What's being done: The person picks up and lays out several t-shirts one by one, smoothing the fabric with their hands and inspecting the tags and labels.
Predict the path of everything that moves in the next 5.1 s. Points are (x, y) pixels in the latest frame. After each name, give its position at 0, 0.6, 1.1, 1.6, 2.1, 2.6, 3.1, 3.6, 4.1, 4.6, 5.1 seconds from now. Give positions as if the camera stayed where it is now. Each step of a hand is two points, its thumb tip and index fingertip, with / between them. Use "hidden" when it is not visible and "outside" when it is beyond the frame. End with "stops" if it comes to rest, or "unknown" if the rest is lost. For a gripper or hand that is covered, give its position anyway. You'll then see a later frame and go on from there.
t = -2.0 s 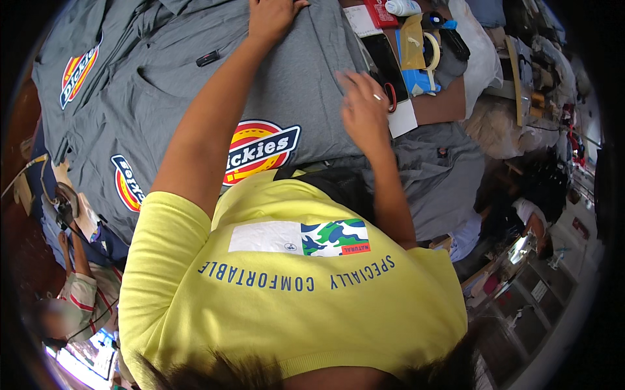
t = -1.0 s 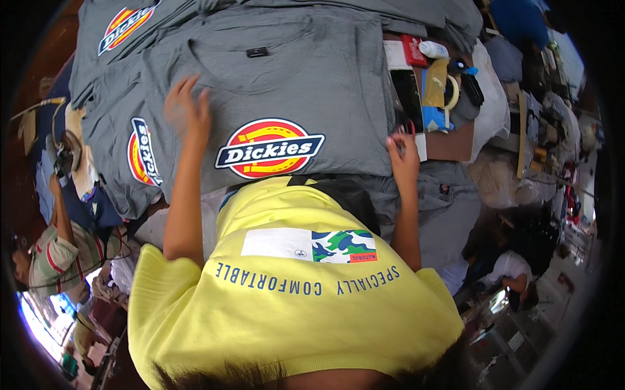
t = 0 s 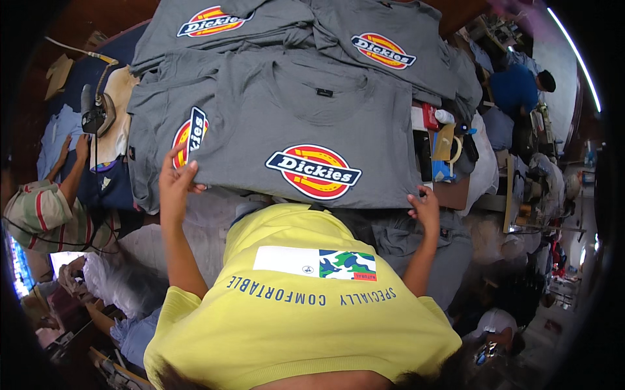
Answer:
grey Dickies t-shirt: (314, 136) (234, 86) (210, 6) (235, 25) (224, 27) stops
grey t-shirt with small red label: hidden hidden (314, 121) (314, 121) (342, 132) (340, 139) (361, 126) (399, 140) (431, 145) (334, 156) (309, 118)
left hand: (196, 163)/(185, 147) (65, 69)/(73, 52) unknown
right hand: (408, 196)/(417, 188) (482, 63)/(475, 48) outside (343, 49)/(345, 41) (415, 166)/(416, 155) (394, 175)/(395, 162) (472, 142)/(475, 143) (502, 99)/(511, 103) (549, 173)/(560, 171) (504, 121)/(509, 116) (402, 140)/(407, 133)

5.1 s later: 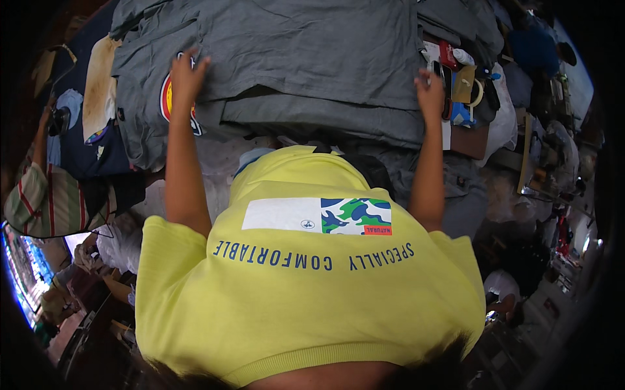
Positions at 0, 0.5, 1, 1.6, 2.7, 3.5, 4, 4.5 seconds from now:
grey t-shirt with small red label: (308, 47) (308, 53) (298, 61) (307, 61) (316, 51) (302, 48) (308, 46) (317, 46)
left hand: (206, 57)/(191, 48) (194, 93)/(184, 98) (173, 103)/(176, 103) (185, 102)/(186, 100) (173, 85)/(177, 74) (254, 91)/(233, 68) (227, 84)/(196, 74) (195, 73)/(178, 76)
right hand: (417, 75)/(423, 68) (411, 95)/(420, 94) (419, 105)/(424, 104) (419, 106)/(423, 105) (434, 100)/(437, 90) (370, 98)/(386, 76) (382, 97)/(399, 79) (402, 97)/(428, 90)

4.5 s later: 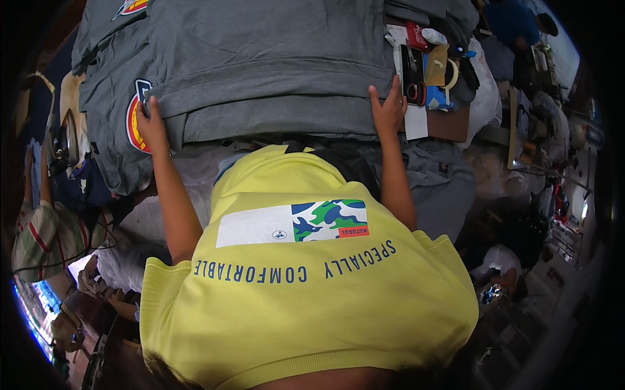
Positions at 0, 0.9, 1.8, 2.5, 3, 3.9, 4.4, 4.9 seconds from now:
grey t-shirt with small red label: (269, 51) (261, 50) (260, 34) (246, 36) (255, 37) (294, 62) (296, 39) (219, 91)
left hand: (155, 97)/(141, 101) (121, 127)/(125, 122) (268, 65)/(267, 58) (304, 66)/(287, 58) (267, 57)/(250, 53) (282, 120)/(268, 92) (268, 60)/(267, 40) (149, 59)/(164, 37)
right hand: (370, 89)/(398, 78) (373, 87)/(398, 76) (347, 85)/(348, 82) (271, 100)/(265, 85) (283, 91)/(277, 65) (313, 0)/outside (294, 5)/outside outside

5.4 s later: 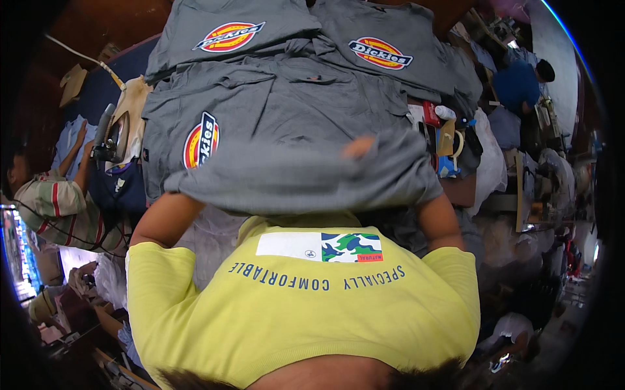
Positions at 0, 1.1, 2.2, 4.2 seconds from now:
grey t-shirt with small red label: (308, 171) (313, 109) (307, 83) hidden
left hand: (281, 132)/(294, 143) outside (369, 129)/(392, 100) unknown
right hand: (373, 158)/(346, 143) (434, 13)/(430, 11) (375, 121)/(383, 106) unknown

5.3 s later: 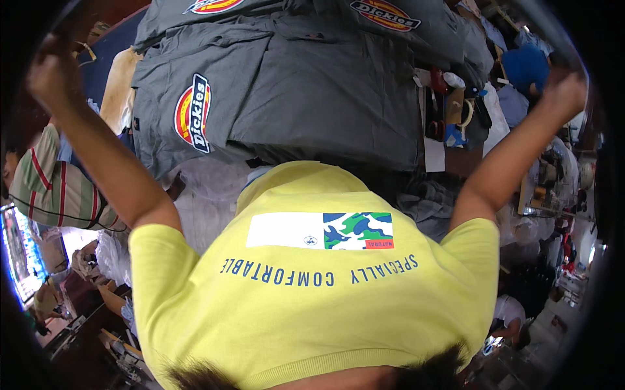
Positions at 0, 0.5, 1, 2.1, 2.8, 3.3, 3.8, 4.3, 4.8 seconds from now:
grey t-shirt with small red label: (552, 34) (320, 99) (314, 107) (318, 105) (326, 97) stops
left hand: (82, 46)/(75, 40) (195, 128)/(190, 115) (196, 127)/(191, 118) (191, 132)/(188, 120) (203, 106)/(202, 100) (205, 109)/(203, 102) (193, 99)/(189, 93) (375, 150)/(371, 146) (379, 130)/(378, 128)
right hand: (552, 65)/(552, 55) (421, 157)/(426, 145) (420, 150)/(424, 144) (422, 150)/(425, 144) (420, 148)/(428, 133) (419, 158)/(433, 133) (416, 152)/(432, 121) (402, 144)/(420, 108) (392, 145)/(412, 111)

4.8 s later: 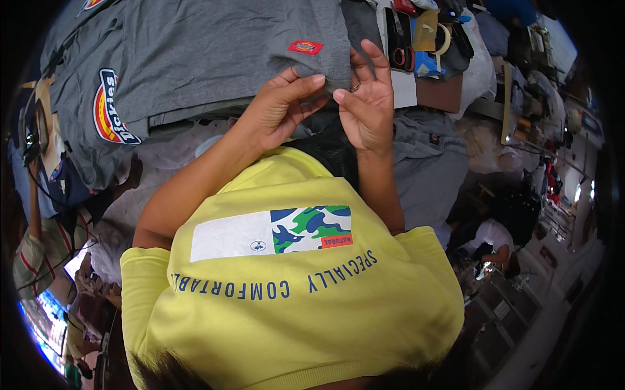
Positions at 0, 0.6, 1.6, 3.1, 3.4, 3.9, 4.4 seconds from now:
grey t-shirt with small red label: (234, 51) (230, 51) (233, 51) (228, 52) (222, 51) stops
left hand: (318, 76)/(318, 71) (318, 81)/(311, 59) (316, 77)/(306, 57) (303, 75)/(300, 70) (302, 86)/(297, 58) (284, 60)/(292, 68) (290, 62)/(296, 72)
right hand: (339, 95)/(366, 43) (343, 92)/(366, 40) (336, 92)/(365, 42) (329, 91)/(355, 43) (330, 74)/(324, 61) (331, 61)/(329, 44) (345, 62)/(347, 42)

